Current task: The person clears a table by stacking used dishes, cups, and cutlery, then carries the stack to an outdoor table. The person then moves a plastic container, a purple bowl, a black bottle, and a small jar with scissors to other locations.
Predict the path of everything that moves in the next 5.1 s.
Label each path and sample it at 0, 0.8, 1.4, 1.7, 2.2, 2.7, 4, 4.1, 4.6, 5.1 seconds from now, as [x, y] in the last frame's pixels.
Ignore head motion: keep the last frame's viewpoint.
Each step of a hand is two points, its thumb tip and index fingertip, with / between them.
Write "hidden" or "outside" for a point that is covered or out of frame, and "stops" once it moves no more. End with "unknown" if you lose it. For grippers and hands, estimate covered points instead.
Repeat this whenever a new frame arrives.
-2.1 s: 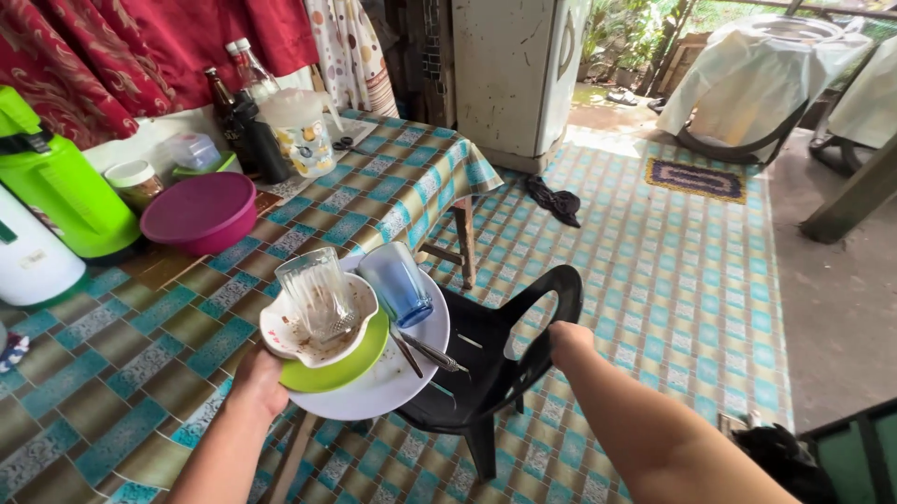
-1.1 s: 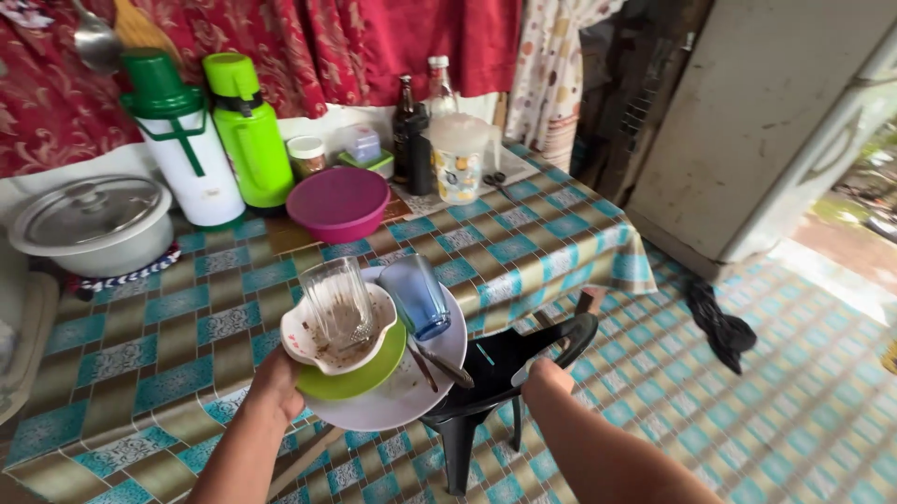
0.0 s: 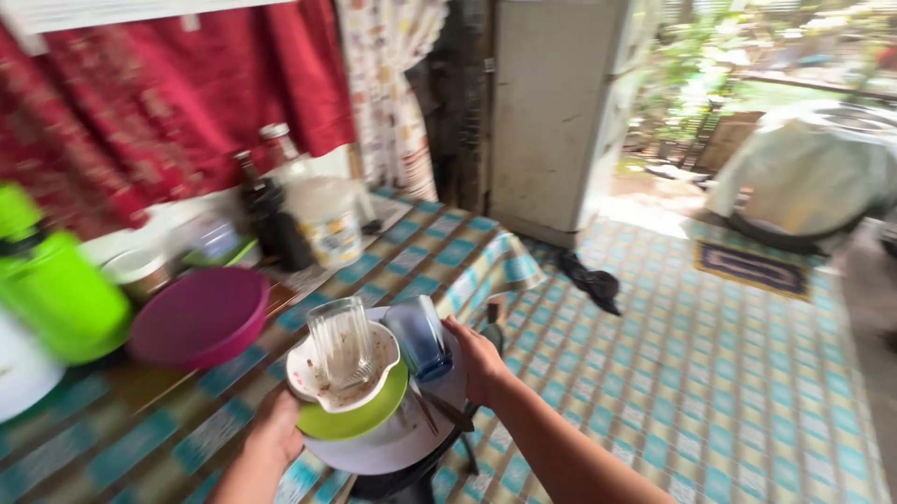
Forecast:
stack of dirty plates, bowl, glasses and cutlery: [378, 385] [636, 278] [770, 216] [816, 187] [877, 150] [870, 118] outside outside outside outside
left hand: [306, 379]/[318, 370] [563, 262]/[568, 263] [715, 204]/[724, 212] [769, 177]/[779, 188] [842, 123]/[840, 145] [832, 98]/[827, 120] outside outside outside outside
right hand: [445, 316]/[433, 325] [706, 241]/[689, 253] [847, 203]/[831, 209] [890, 179]/[876, 192] outside outside/[895, 131] outside outside outside outside

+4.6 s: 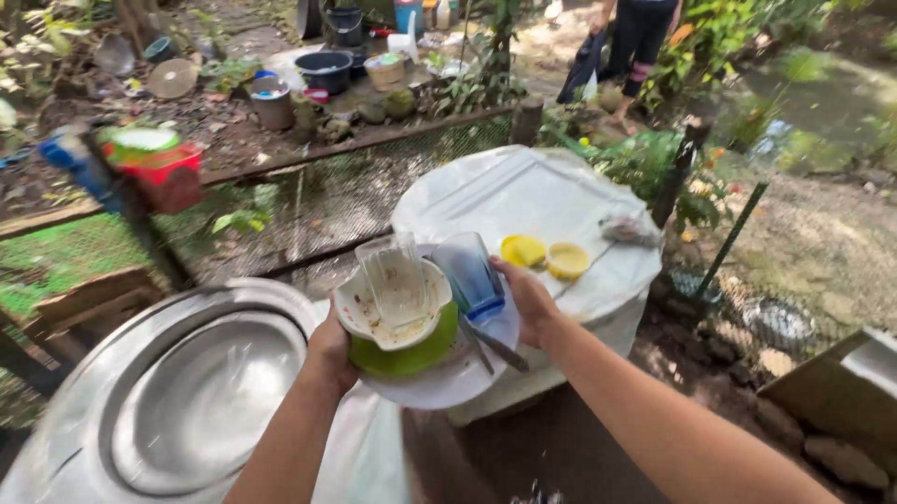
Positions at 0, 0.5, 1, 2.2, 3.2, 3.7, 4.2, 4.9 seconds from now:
stack of dirty plates, bowl, glasses and cutlery: [426, 322] [500, 218] [501, 173] [511, 208] [526, 190] hidden hidden hidden
left hand: [335, 286]/[375, 300] [422, 205]/[440, 222] [446, 138]/[459, 167] [475, 185]/[474, 212] [440, 173]/[421, 204] [309, 419]/[287, 460] unknown
right hand: [481, 257]/[473, 268] [540, 172]/[528, 185] [533, 150]/[521, 164] [526, 177]/[529, 190] [479, 178]/[473, 175] [337, 334]/[319, 324] outside unknown

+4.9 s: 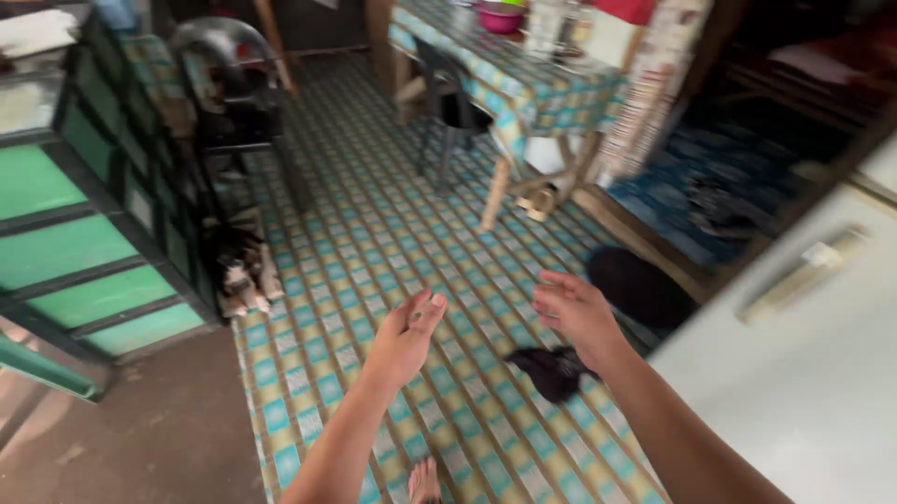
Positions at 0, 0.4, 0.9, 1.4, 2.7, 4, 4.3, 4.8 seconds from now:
translucent plastic pitcher with cartoon print: [547, 28] [547, 28] [547, 28] [547, 28] [546, 25] [516, 24] [518, 27] [520, 32]
left hand: [444, 296]/[429, 300] [369, 158]/[360, 173] [387, 94]/[378, 106] [381, 72]/[375, 74] [554, 4]/[547, 16] [511, 21]/[505, 28] [514, 31]/[506, 32] [514, 13]/[514, 24]
right hand: [532, 294]/[541, 282] [430, 173]/[436, 169] [408, 98]/[409, 98] [412, 57]/[415, 57] [537, 21]/[557, 34] [504, 3]/[531, 6] [511, 11]/[528, 4] outside

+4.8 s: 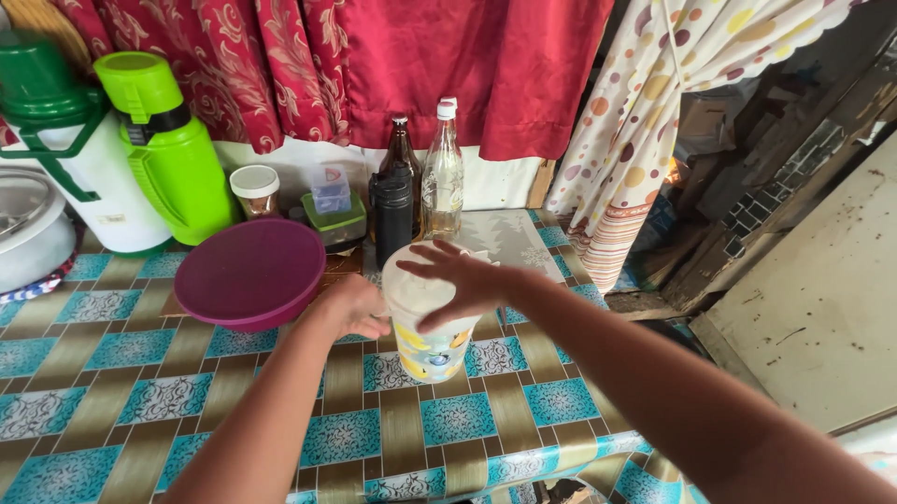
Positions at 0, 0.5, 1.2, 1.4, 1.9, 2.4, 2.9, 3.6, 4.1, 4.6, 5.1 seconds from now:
translucent plastic pitcher with cartoon print: [433, 314] [438, 309] [272, 378] outside hidden hidden hidden hidden hidden hidden hidden
left hand: [385, 292]/[375, 298] [421, 257]/[381, 268] [124, 383]/[188, 429] outside unknown
right hand: [419, 338]/[397, 260] [464, 232]/[470, 239] [262, 288]/[308, 285] outside/[99, 367] unknown

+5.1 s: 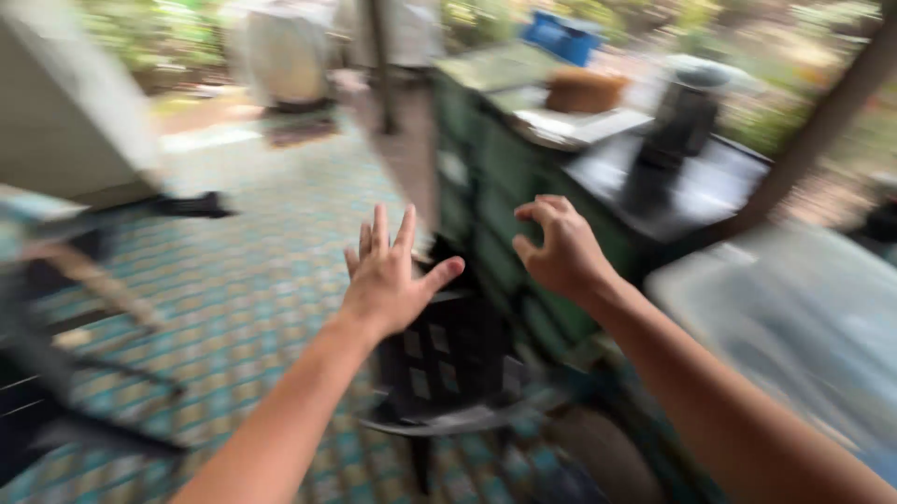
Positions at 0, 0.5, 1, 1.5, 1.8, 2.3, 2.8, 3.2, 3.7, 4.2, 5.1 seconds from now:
left hand: [463, 266]/[410, 213] outside outside outside outside outside outside outside outside outside outside
right hand: [521, 242]/[520, 216] [147, 256]/[136, 237] outside outside outside outside outside outside outside outside outside

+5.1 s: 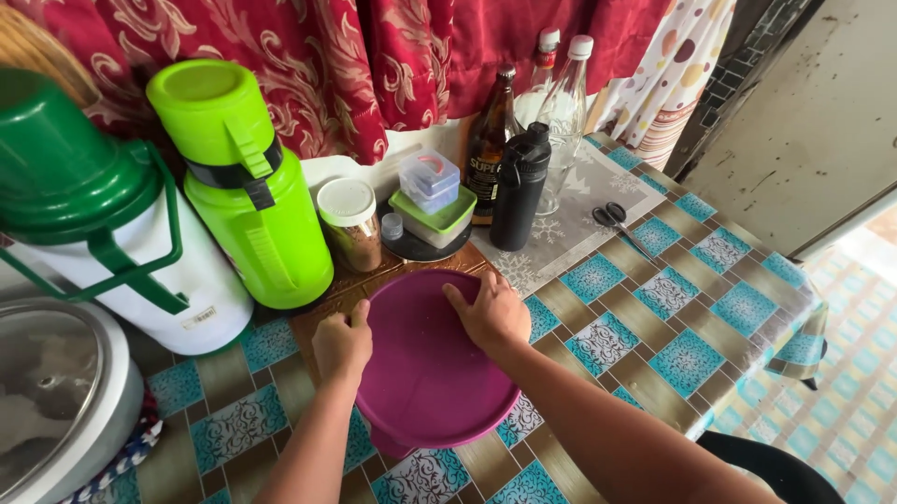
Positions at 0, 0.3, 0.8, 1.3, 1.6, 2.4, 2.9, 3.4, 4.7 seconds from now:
purple lidded bowl: [435, 360] [437, 360] [448, 389] [452, 385] [451, 382] [521, 391] [850, 464] outside [894, 125]
left hand: [361, 303]/[359, 330] [362, 308]/[358, 331] [415, 286]/[396, 301] [411, 289]/[395, 309] [404, 289]/[388, 309] [435, 321]/[427, 344] [726, 368]/[714, 374] outside [847, 96]/[842, 95]
right hand: [445, 288]/[480, 287] [440, 290]/[477, 286] [434, 315]/[466, 289] [481, 288]/[492, 327] [477, 303]/[493, 311] [605, 379]/[577, 387] outside outside outside

